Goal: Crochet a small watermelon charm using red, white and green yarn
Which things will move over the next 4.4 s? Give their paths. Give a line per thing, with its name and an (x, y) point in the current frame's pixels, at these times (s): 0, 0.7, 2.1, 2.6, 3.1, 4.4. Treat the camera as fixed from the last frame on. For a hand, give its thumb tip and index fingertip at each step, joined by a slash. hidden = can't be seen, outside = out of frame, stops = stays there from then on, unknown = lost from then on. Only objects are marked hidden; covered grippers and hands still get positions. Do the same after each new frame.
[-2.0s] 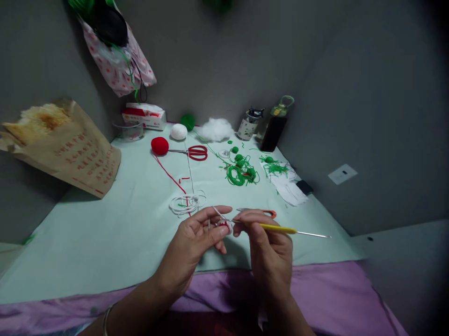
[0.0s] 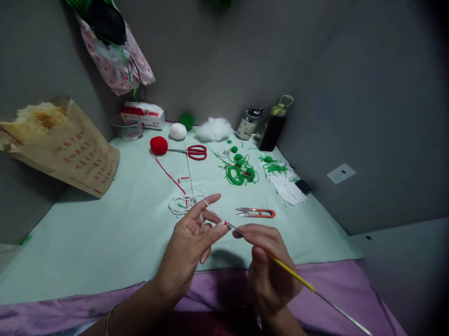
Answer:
yellow-handled crochet hook: (289, 271) (285, 277) (277, 227) (283, 225) (248, 281) (278, 222)
left hand: (230, 220)/(219, 195) (227, 219)/(217, 196) (233, 222)/(219, 196) (230, 225)/(217, 194) (233, 230)/(222, 200) (230, 224)/(227, 208)
right hand: (254, 246)/(243, 237) (251, 249)/(241, 239) (260, 223)/(248, 227) (261, 227)/(248, 231) (234, 243)/(222, 239) (258, 220)/(245, 223)

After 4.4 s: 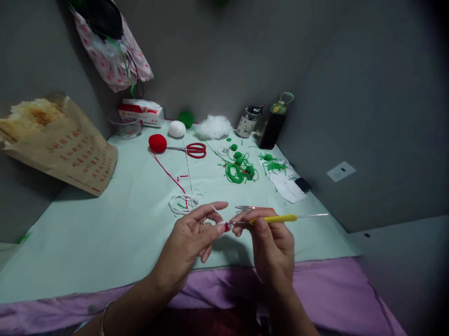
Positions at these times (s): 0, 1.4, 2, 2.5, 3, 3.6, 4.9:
yellow-handled crochet hook: (278, 219) (266, 251) (269, 224) (294, 226) (330, 236) (294, 224) (287, 230)
red and white crochet piece: (227, 227) (223, 227) (227, 226) (296, 262) (342, 306) (294, 266) (287, 268)
loose white yarn: (184, 203) (184, 204) (184, 206) (202, 222) (155, 203) (167, 180) (167, 180)
small bunch of green and red yarn scraps: hidden hidden hidden hidden hidden (224, 145) (207, 191)
left hand: (229, 222)/(227, 206) (234, 224)/(229, 201) (235, 225)/(231, 204) (196, 215)/(195, 221) (160, 184)/(159, 183) (227, 146)/(225, 142) (218, 168)/(214, 165)
right hand: (258, 218)/(244, 220) (236, 233)/(227, 226) (243, 218)/(235, 219) (299, 226)/(295, 236) (334, 264)/(336, 277) (291, 235)/(285, 249) (288, 240)/(279, 252)

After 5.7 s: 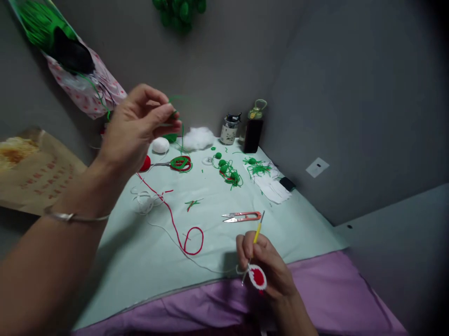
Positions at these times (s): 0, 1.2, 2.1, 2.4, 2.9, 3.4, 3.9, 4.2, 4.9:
yellow-handled crochet hook: (257, 235) (224, 232) (251, 237) (245, 226) (245, 243) (231, 256) (210, 299) (206, 303) (237, 238)
red and white crochet piece: (257, 276) (214, 274) (259, 287) (243, 260) (240, 298) (230, 320) (231, 307) (232, 300) (234, 286)
coiled length of green yarn: (180, 162) (168, 169) (171, 168) (170, 171) (169, 174) (177, 171) (173, 173) (173, 173) (153, 178)
left hand: (187, 122)/(182, 122) (204, 230)/(213, 211) (195, 201)/(189, 215) (181, 199)/(189, 190) (184, 190)/(187, 202) (181, 178)/(180, 180) (191, 203)/(191, 197) (208, 202)/(207, 194) (218, 265)/(219, 219)
right hand: (254, 246)/(249, 257) (207, 242)/(208, 248) (239, 250)/(240, 257) (232, 234)/(233, 242) (226, 260)/(227, 265) (215, 290)/(214, 293) outside outside (218, 249)/(222, 256)

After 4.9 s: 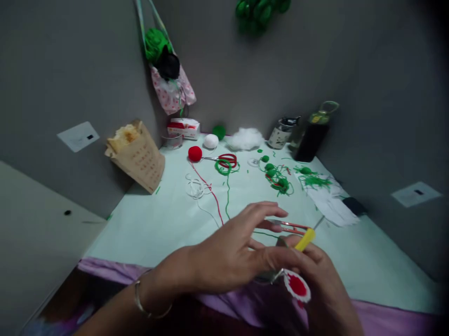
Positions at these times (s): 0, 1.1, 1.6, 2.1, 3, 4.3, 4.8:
yellow-handled crochet hook: (303, 243) (321, 248) (338, 302) (339, 277) (320, 254) (315, 267) (323, 259)
red and white crochet piece: (297, 287) (269, 254) (270, 258) (266, 247) (270, 253) (271, 250) (285, 257)
coiled length of green yarn: (225, 166) (231, 164) (235, 166) (234, 167) (233, 167) (237, 168) (237, 170)
left hand: (306, 256)/(293, 216) (273, 233)/(269, 215) (273, 236)/(279, 222) (278, 236)/(272, 215) (280, 245)/(272, 215) (279, 238)/(270, 213) (260, 223)/(267, 215)
right hand: (282, 246)/(279, 255) (283, 239)/(276, 240) (283, 260)/(274, 250) (290, 251)/(284, 243) (284, 237)/(275, 238) (274, 243)/(279, 243) (290, 250)/(296, 252)

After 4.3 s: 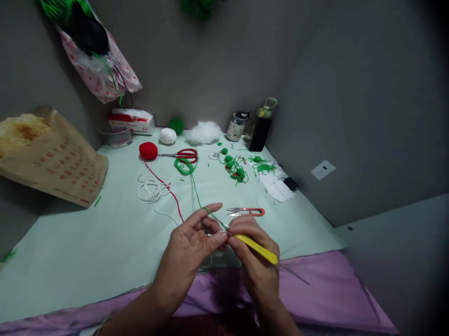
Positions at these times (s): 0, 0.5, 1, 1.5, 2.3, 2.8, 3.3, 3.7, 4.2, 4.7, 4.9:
yellow-handled crochet hook: (258, 249) (264, 240) (263, 236) (261, 235) (262, 241) (265, 250) (263, 260) (270, 238) (285, 246) (287, 274) (280, 260)
red and white crochet piece: (222, 244) (235, 247) (232, 239) (230, 238) (225, 236) (225, 238) (222, 235) (221, 238) (220, 238) stops
left hand: (229, 230)/(222, 206) (211, 219)/(220, 208) (229, 238)/(228, 210) (230, 238)/(230, 204) (221, 220)/(227, 201) (221, 221)/(217, 196) (224, 226)/(216, 201) (224, 228)/(217, 201) (222, 227)/(217, 201) (221, 230)/(216, 202) (223, 233)/(216, 204)
right hand: (226, 236)/(229, 235) (238, 239)/(244, 239) (234, 232)/(241, 232) (232, 230)/(239, 230) (230, 229)/(232, 231) (232, 230)/(232, 234) (237, 236)/(228, 229) (252, 234)/(242, 232) (259, 241)/(244, 239) (247, 255)/(235, 247) (249, 246)/(234, 242)

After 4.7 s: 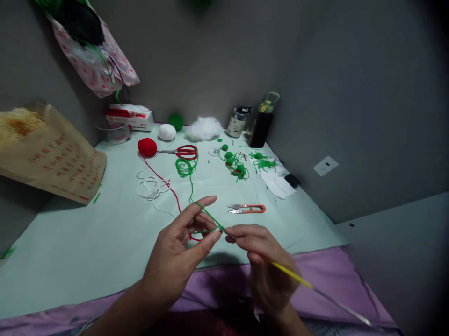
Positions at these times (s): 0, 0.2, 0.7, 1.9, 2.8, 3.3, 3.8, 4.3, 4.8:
yellow-handled crochet hook: (289, 273) (282, 258) (273, 231) (283, 243) (273, 256) (270, 259) (271, 253) (270, 238) (269, 236)
red and white crochet piece: (216, 234) (218, 235) (221, 241) (217, 236) (211, 235) (213, 236) (212, 236) (214, 243) (219, 225)
left hand: (221, 228)/(215, 199) (223, 230)/(216, 200) (220, 222)/(224, 201) (220, 231)/(218, 205) (218, 230)/(212, 202) (212, 218)/(214, 204) (205, 211)/(207, 197) (209, 215)/(218, 186) (206, 225)/(216, 207)
right hand: (248, 252)/(235, 244) (250, 244)/(234, 240) (254, 227)/(241, 232) (255, 237)/(240, 237) (239, 243)/(227, 241) (237, 241)/(222, 237) (238, 240)/(223, 238) (243, 233)/(228, 241) (241, 228)/(228, 235)

